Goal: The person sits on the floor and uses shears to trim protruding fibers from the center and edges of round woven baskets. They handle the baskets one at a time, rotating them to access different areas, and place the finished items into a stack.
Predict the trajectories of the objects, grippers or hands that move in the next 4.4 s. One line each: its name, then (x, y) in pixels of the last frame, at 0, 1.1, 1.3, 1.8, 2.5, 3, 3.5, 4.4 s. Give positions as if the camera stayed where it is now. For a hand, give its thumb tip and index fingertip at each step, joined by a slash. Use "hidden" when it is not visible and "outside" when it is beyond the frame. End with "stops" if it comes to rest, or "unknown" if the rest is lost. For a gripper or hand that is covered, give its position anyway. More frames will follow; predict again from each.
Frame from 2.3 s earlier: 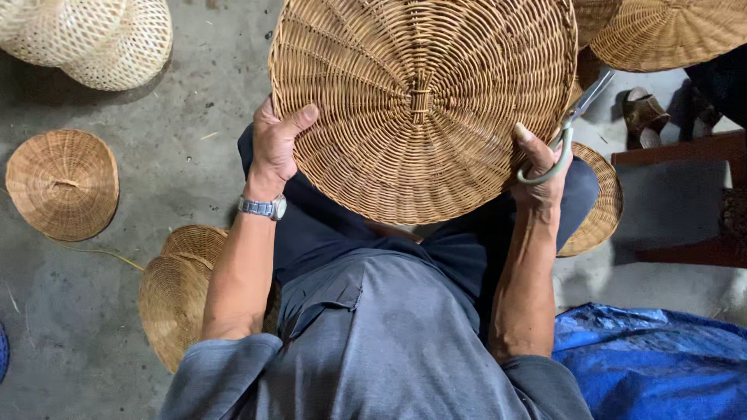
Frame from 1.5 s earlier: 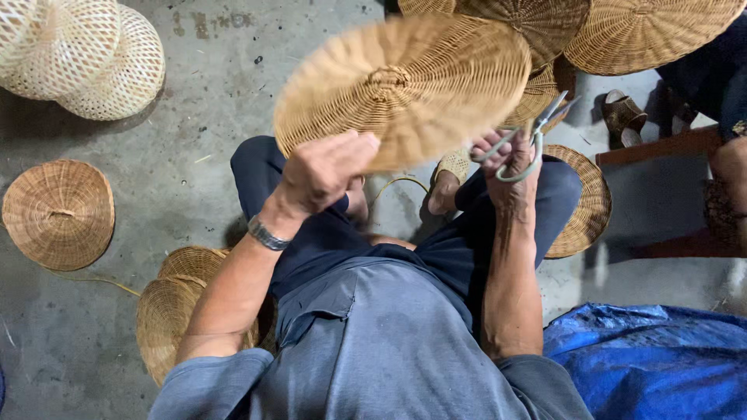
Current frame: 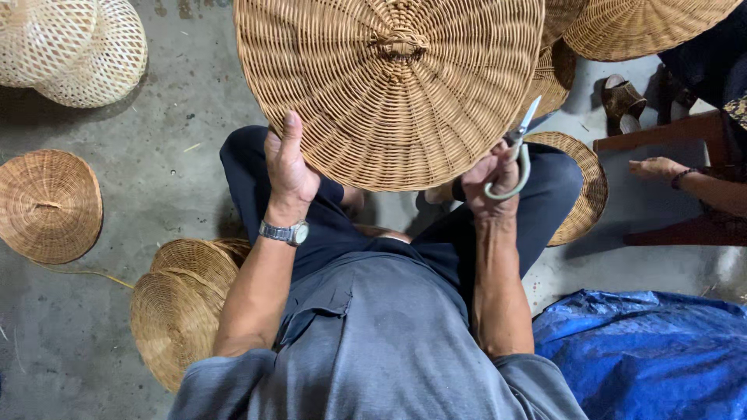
round woven wicker lid with handle: (391, 61) (393, 97) (392, 98) (390, 87) (378, 76) (373, 73) (367, 72) (345, 65)
metal shears with gray-green handles: (515, 142) (536, 131) (532, 130) (568, 125) (430, 126) (432, 111) (438, 95) (446, 112)
left hand: (291, 119)/(304, 101) (258, 81)/(269, 72) (258, 82)/(271, 73) (249, 92)/(262, 80) (286, 97)/(301, 99) (301, 94)/(313, 96) (301, 86)/(311, 103) (263, 98)/(274, 95)
right hand: (503, 154)/(489, 128) (520, 151)/(502, 125) (516, 151)/(500, 124) (555, 137)/(539, 123) (445, 141)/(456, 128) (452, 122)/(459, 119) (462, 98)/(470, 87) (452, 130)/(468, 107)

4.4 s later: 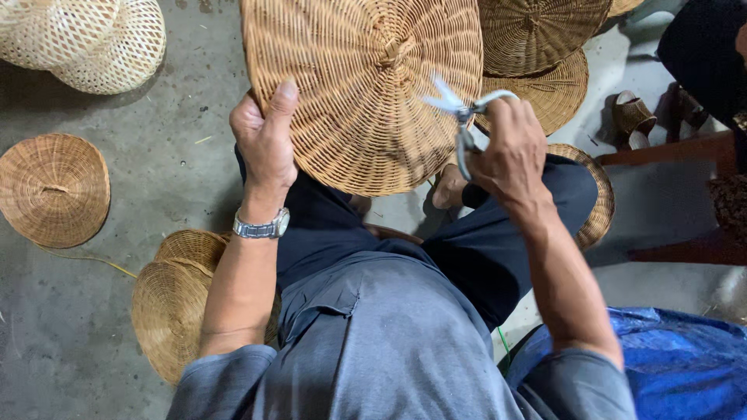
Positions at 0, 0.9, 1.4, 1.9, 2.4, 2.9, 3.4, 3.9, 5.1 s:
round woven wicker lid with handle: (371, 61) (378, 50) (382, 52) (377, 50) (366, 52) (353, 51) (363, 47) (338, 38) (363, 42)
metal shears with gray-green handles: (465, 114) (457, 117) (453, 119) (446, 118) (436, 111) (421, 105) (427, 103) (453, 98) (439, 106)
left hand: (286, 88)/(296, 86) (266, 117)/(271, 101) (281, 136)/(289, 122) (288, 145)/(293, 134) (324, 180)/(315, 158) (330, 174)/(330, 168) (341, 170)/(341, 159) (295, 138)/(297, 121) (295, 134)/(303, 115)
right hand: (469, 133)/(488, 110) (455, 154)/(480, 131) (446, 145)/(472, 131) (433, 139)/(460, 138) (417, 129)/(447, 140) (411, 125)/(435, 134) (415, 123)/(442, 128) (441, 122)/(463, 108) (432, 135)/(461, 127)

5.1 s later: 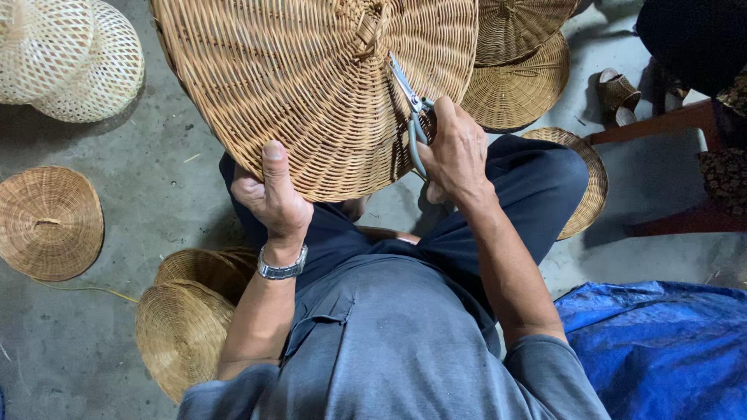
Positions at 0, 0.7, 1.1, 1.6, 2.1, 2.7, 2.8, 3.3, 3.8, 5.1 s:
round woven wicker lid with handle: (329, 51) (326, 47) (311, 40) (300, 41) (310, 42) (318, 42) (321, 46) (357, 70) (368, 78) (355, 78)
metal shears with gray-green handles: (417, 106) (414, 106) (404, 93) (392, 85) (389, 83) (491, 120) (511, 121) (519, 107) (526, 110) (528, 117)
left hand: (271, 149)/(278, 129) (267, 148)/(270, 125) (265, 149)/(273, 129) (268, 140)/(265, 115) (283, 140)/(282, 118) (255, 121)/(258, 100) (242, 123)/(246, 99) (237, 126)/(246, 105) (235, 129)/(246, 108) (240, 121)/(235, 99)
right hand: (413, 136)/(440, 125) (407, 128)/(436, 125) (394, 117)/(426, 118) (388, 109)/(412, 104) (388, 105)/(410, 101) (462, 120)/(473, 124) (486, 121)/(486, 128) (514, 121)/(491, 105) (506, 128)/(489, 105) (494, 125)/(496, 118)

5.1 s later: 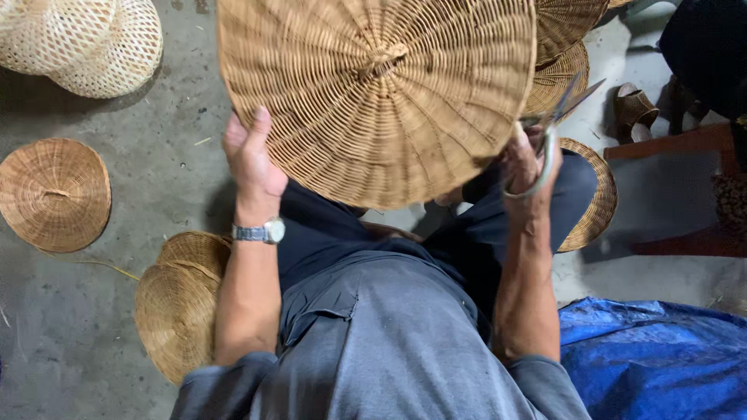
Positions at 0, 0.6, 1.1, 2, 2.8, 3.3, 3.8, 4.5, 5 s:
round woven wicker lid with handle: (379, 72) (375, 58) (370, 64) (366, 66) (362, 62) (376, 64) (356, 66) (311, 109) (321, 124)
metal shears with gray-green handles: (549, 124) (484, 88) (480, 95) (481, 96) (478, 93) (436, 78) (524, 87) (457, 89) (440, 105)
left hand: (262, 106)/(258, 85) (244, 89)/(238, 60) (239, 81)/(236, 53) (237, 78)/(234, 53) (241, 79)/(239, 56) (270, 101)/(266, 78) (242, 115)/(236, 91) (357, 174)/(333, 117) (363, 174)/(339, 118)
right hand: (513, 129)/(515, 123) (489, 108)/(513, 85) (496, 111)/(510, 96) (483, 112)/(509, 98) (481, 112)/(498, 96) (434, 100)/(450, 56) (497, 92)/(522, 76) (423, 117)/(420, 94) (408, 133)/(407, 118)

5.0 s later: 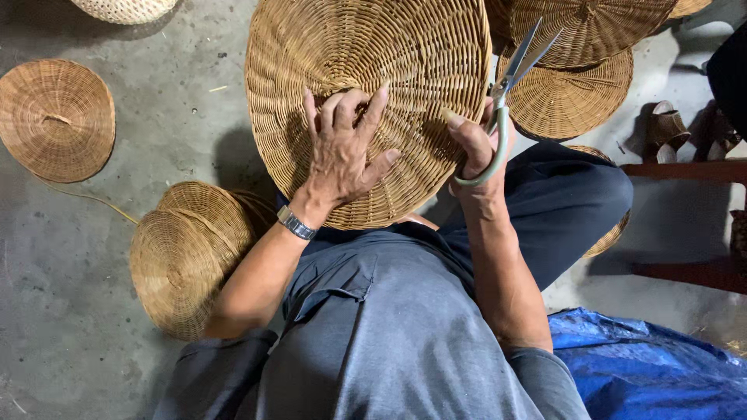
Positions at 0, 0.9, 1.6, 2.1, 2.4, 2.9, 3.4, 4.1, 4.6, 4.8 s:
round woven wicker lid with handle: (364, 93) (358, 101) (357, 108) (357, 109) (358, 109) (366, 105) (363, 93) (355, 75) stops
metal shears with gray-green handles: (500, 93) (489, 104) (488, 107) (485, 111) (488, 111) (517, 104) (561, 96) (462, 131) (455, 143) (460, 131)
left hand: (396, 154)/(381, 90) (372, 100)/(362, 71) (367, 111)/(362, 93) (383, 108)/(377, 75) (381, 118)/(380, 86) (345, 120)/(325, 71) (362, 93)/(357, 70) (363, 74)/(365, 56) stops
right hand: (459, 118)/(458, 101) (446, 130)/(448, 114) (450, 132)/(448, 114) (447, 134)/(444, 116) (451, 134)/(451, 116) (482, 128)/(475, 103) (531, 106)/(533, 106) (481, 155)/(494, 133) (467, 158)/(486, 151) (475, 151)/(493, 133)

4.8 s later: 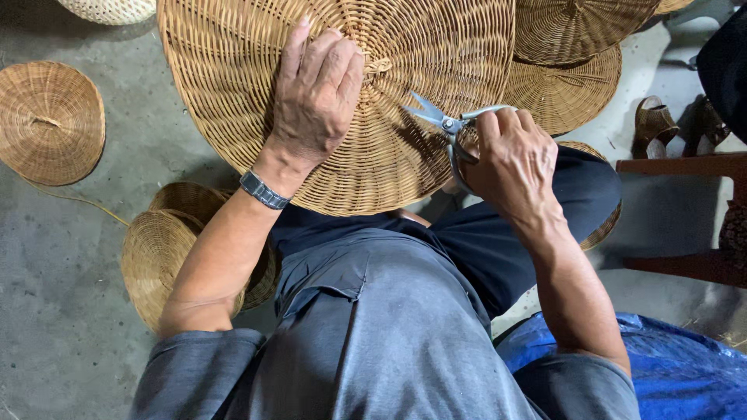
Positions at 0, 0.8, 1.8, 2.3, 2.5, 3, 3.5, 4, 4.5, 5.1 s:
round woven wicker lid with handle: (344, 68) (339, 73) (378, 51) (301, 44) (214, 159) (100, 309) (145, 306) (152, 273) (176, 261) hidden
metal shears with gray-green handles: (452, 126) (452, 131) (525, 82) (480, 43) (445, 78) (442, 105) (433, 113) (459, 124) (455, 121) (589, 38)
left hand: (355, 67)/(356, 49) (349, 65)/(344, 52) (266, 51)/(220, 23) (192, 78)/(201, 65) unknown
right hand: (468, 146)/(485, 127) (461, 147)/(484, 131) (492, 102)/(483, 80) (470, 49)/(447, 59) (445, 65)/(428, 80) (434, 89)/(431, 106) (426, 100)/(415, 115) (439, 116)/(438, 123) (437, 132)/(449, 124) (560, 40)/(578, 54)

